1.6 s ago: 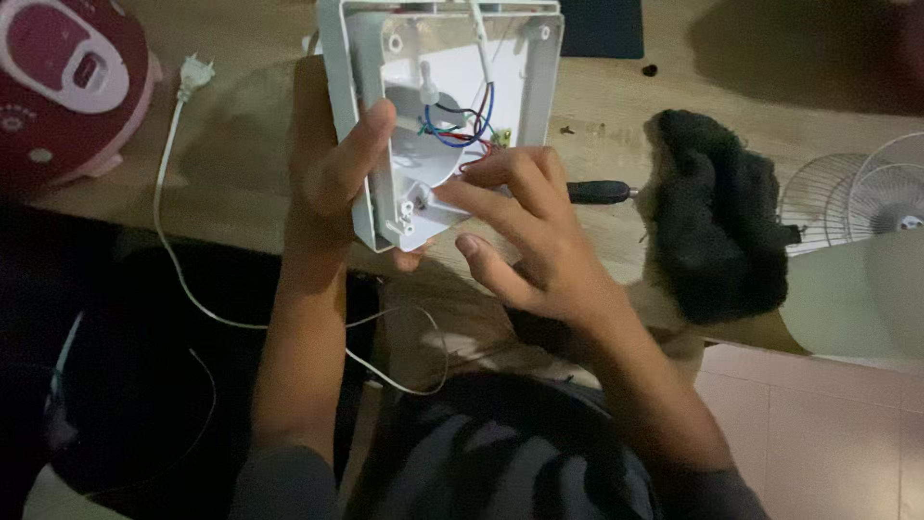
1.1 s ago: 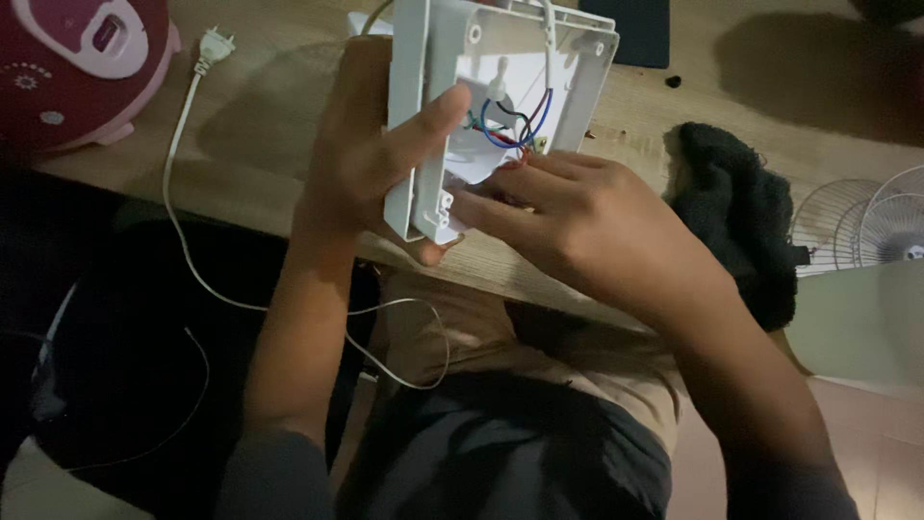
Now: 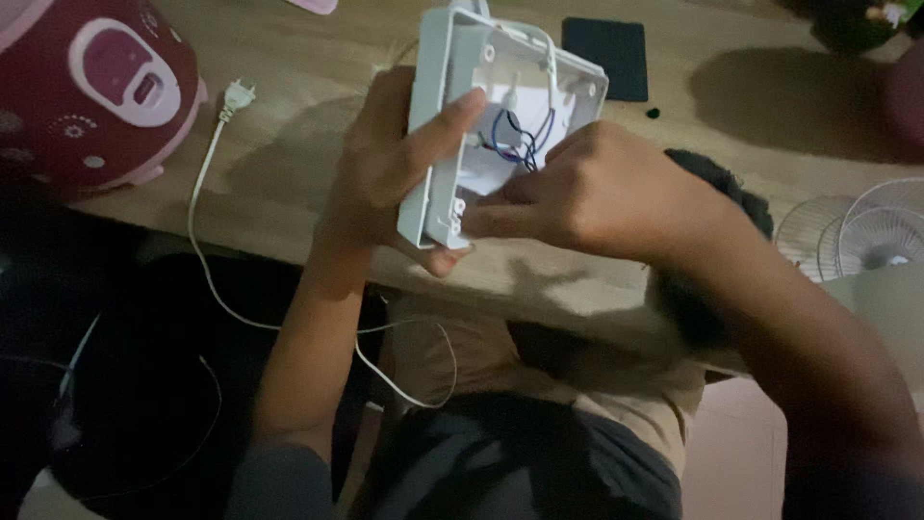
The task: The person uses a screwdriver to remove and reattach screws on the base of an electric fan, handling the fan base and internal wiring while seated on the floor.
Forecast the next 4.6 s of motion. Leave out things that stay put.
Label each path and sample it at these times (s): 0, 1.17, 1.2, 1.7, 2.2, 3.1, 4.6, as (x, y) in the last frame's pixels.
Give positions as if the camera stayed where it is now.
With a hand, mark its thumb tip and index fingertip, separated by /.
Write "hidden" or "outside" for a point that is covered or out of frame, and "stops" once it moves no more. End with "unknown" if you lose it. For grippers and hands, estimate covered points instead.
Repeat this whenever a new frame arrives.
white electric fan with open base: (498, 130) (460, 112) (463, 110) (502, 155) (553, 175) (569, 168) (529, 132)
small metal screw: hidden (609, 58) (615, 65) (642, 175) (645, 231) hidden hidden
left hand: (453, 282)/(480, 106) (404, 89)/(401, 26) (402, 89)/(400, 31) (475, 265)/(429, 192) (494, 298)/(440, 174) (482, 290)/(445, 162) (485, 276)/(427, 137)
right hand: (521, 208)/(461, 210) (607, 84)/(605, 63) (611, 89)/(608, 75) (633, 186)/(644, 167) (640, 248)/(654, 226) (532, 252)/(537, 249) (484, 236)/(479, 212)

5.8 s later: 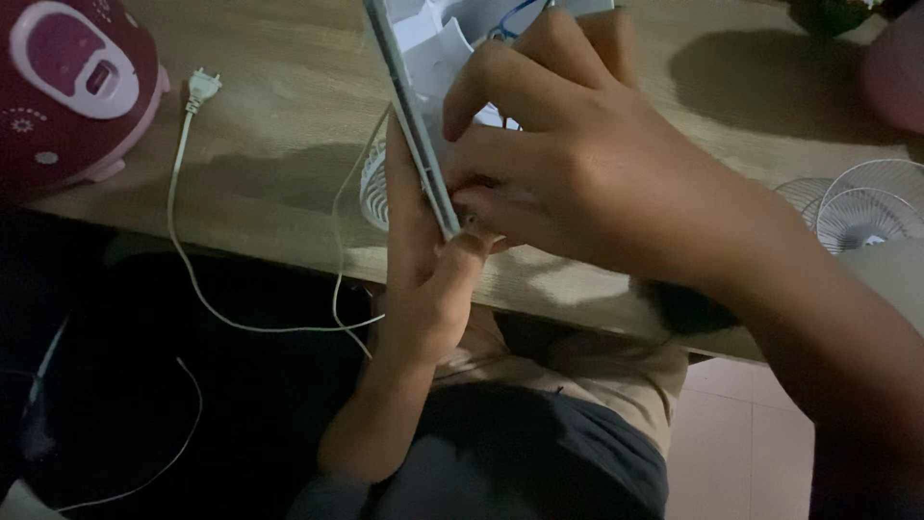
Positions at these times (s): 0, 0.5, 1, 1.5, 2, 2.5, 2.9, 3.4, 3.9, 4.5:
white electric fan with open base: (476, 87) (489, 88) (484, 88) (495, 89) (494, 87) (498, 81) (494, 80) (494, 81) (482, 82) (495, 86)
left hand: (473, 241)/(410, 106) (473, 234)/(414, 100) (483, 234)/(410, 103) (481, 241)/(416, 101) (486, 236)/(422, 101) (490, 222)/(431, 105) (480, 232)/(417, 101) (477, 233)/(413, 104) (470, 245)/(408, 109) (475, 242)/(419, 106)
right hand: (474, 209)/(468, 182) (492, 232)/(485, 201) (480, 212)/(462, 168) (501, 221)/(466, 179) (478, 213)/(474, 179) (485, 198)/(479, 159) (483, 198)/(475, 168) (509, 221)/(471, 165) (465, 194)/(459, 158) (468, 220)/(461, 172)

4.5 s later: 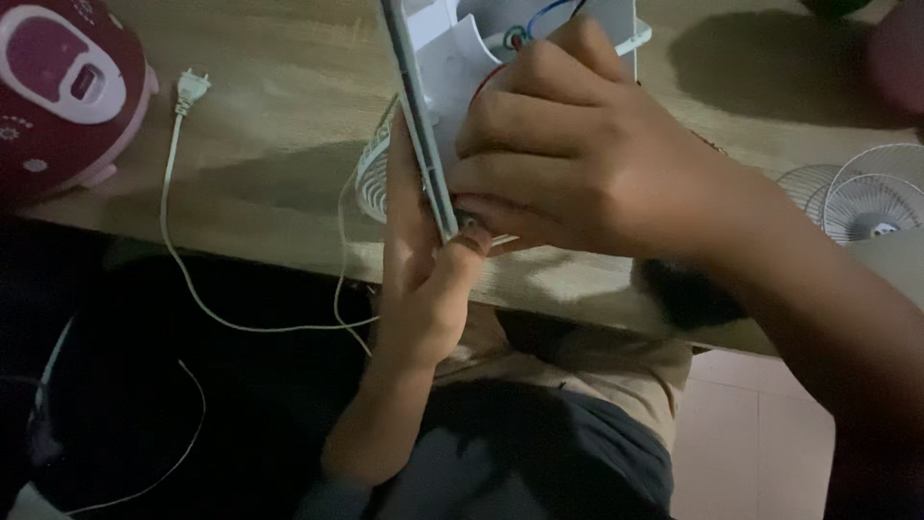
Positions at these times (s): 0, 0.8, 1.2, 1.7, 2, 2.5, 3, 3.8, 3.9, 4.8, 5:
white electric fan with open base: (484, 90) (481, 86) (481, 69) (477, 73) (477, 76) (479, 73) (497, 84) (491, 77) (493, 76) (472, 73) (475, 81)
left hand: (470, 246)/(409, 113) (462, 241)/(405, 102) (480, 221)/(420, 86) (485, 242)/(418, 108) (486, 245)/(423, 102) (487, 224)/(411, 93) (494, 221)/(432, 88) (481, 245)/(423, 105) (480, 247)/(425, 106) (468, 229)/(409, 96) (472, 232)/(414, 89)
right hand: (461, 224)/(452, 176) (458, 206)/(452, 171) (473, 188)/(469, 169) (474, 194)/(470, 168) (479, 195)/(483, 171) (491, 212)/(498, 162) (510, 226)/(505, 164) (471, 215)/(473, 178) (476, 211)/(478, 179) (462, 194)/(464, 180) (462, 202)/(466, 181)

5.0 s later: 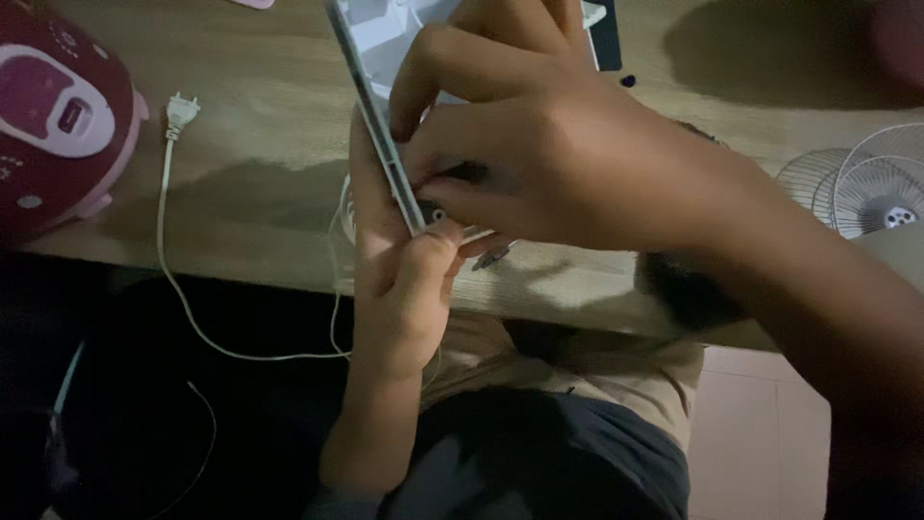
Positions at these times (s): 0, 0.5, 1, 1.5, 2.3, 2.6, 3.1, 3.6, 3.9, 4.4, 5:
white electric fan with open base: (440, 79) (461, 92) (457, 99) (448, 114) (465, 326) (504, 363) (508, 385) (487, 293) (472, 299) (483, 292) (514, 295)
left hand: (448, 233)/(380, 91) (463, 247)/(401, 115) (471, 258)/(402, 123) (450, 280)/(393, 129) (387, 225)/(458, 194) (440, 246)/(523, 226) (519, 254)/(589, 257) (393, 281)/(413, 240) (409, 338)/(417, 271) (444, 337)/(447, 271) (480, 349)/(473, 299)
right hand: (432, 204)/(434, 183) (457, 211)/(453, 184) (460, 224)/(458, 196) (460, 250)/(436, 213) (478, 299)/(435, 250) (566, 274)/(512, 280) (684, 401)/(644, 410) (593, 331)/(532, 325) (552, 361)/(510, 339) (547, 348)/(520, 336) (570, 271)/(578, 258)

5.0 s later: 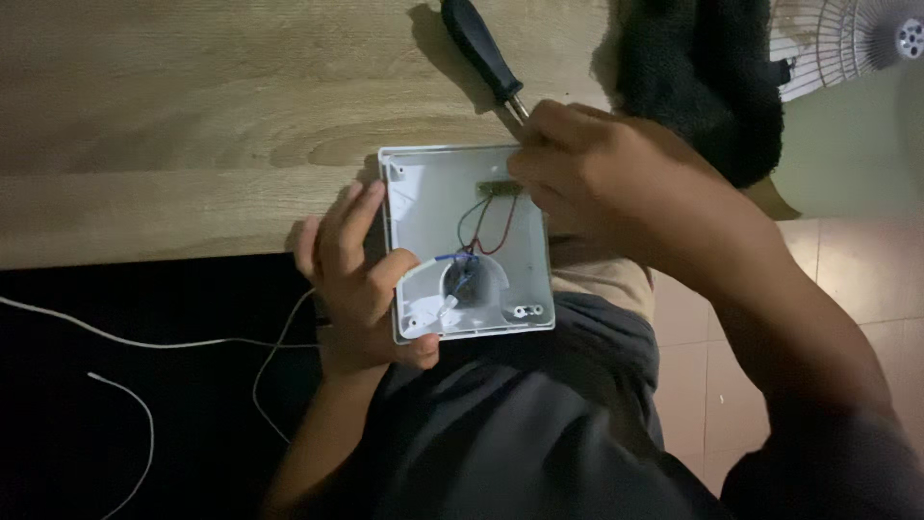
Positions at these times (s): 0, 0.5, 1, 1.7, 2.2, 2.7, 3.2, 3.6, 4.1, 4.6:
white electric fan with open base: (466, 243) (475, 240) (490, 244) (480, 243) (483, 249) (487, 245) (489, 248) stops
black-handled screwdriver: (500, 81) (500, 81) (500, 81) (548, 116) (596, 149) (591, 162) (613, 140) (662, 127) (650, 145) (685, 126)
left hand: (434, 332)/(415, 250) (446, 328)/(424, 247) (460, 331)/(436, 253) (453, 343)/(427, 256) (455, 341)/(434, 252) (458, 343)/(436, 247) (459, 343)/(435, 258) (462, 341)/(438, 254) (462, 341)/(435, 256) (465, 339)/(442, 252)
right hand: (537, 197)/(546, 177) (570, 216)/(562, 211) (540, 207)/(559, 200) (504, 20)/(512, 32) (547, 197)/(611, 105) (541, 203)/(598, 120) (588, 174)/(643, 98) (716, 132)/(764, 85) (689, 178)/(751, 102) (744, 161)/(790, 98)

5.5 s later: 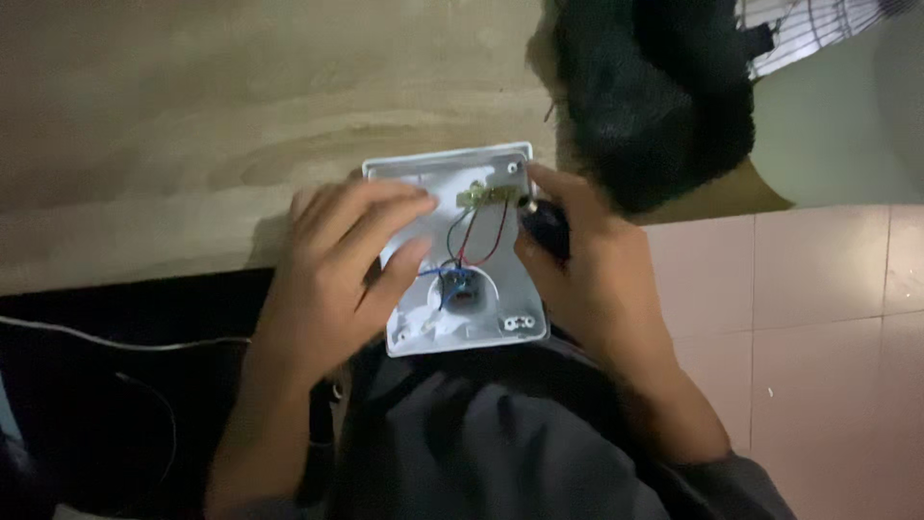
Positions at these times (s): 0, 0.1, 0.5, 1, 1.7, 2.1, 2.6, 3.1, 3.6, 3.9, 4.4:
black-handled screwdriver: (546, 225) (547, 217) (542, 220) (542, 215) (544, 222) (541, 223) (544, 223) (548, 225) (553, 229) (709, 289) (635, 286)
left hand: (430, 254)/(430, 207) (446, 216)/(448, 189) (474, 187)/(464, 182) (478, 175)/(494, 150) (487, 205)/(480, 175) (492, 197)/(494, 157) (486, 192)/(497, 150) (505, 184)/(494, 159) (509, 197)/(499, 165) (516, 190)/(501, 174) (520, 187)/(503, 169)
right hand: (523, 241)/(536, 167) (521, 235)/(538, 165) (517, 231)/(535, 163) (515, 223)/(529, 155) (513, 222)/(528, 160) (511, 227)/(528, 162) (517, 232)/(531, 158) (520, 235)/(533, 158) (523, 237)/(534, 163) (671, 295)/(759, 234) (689, 374)/(679, 282)

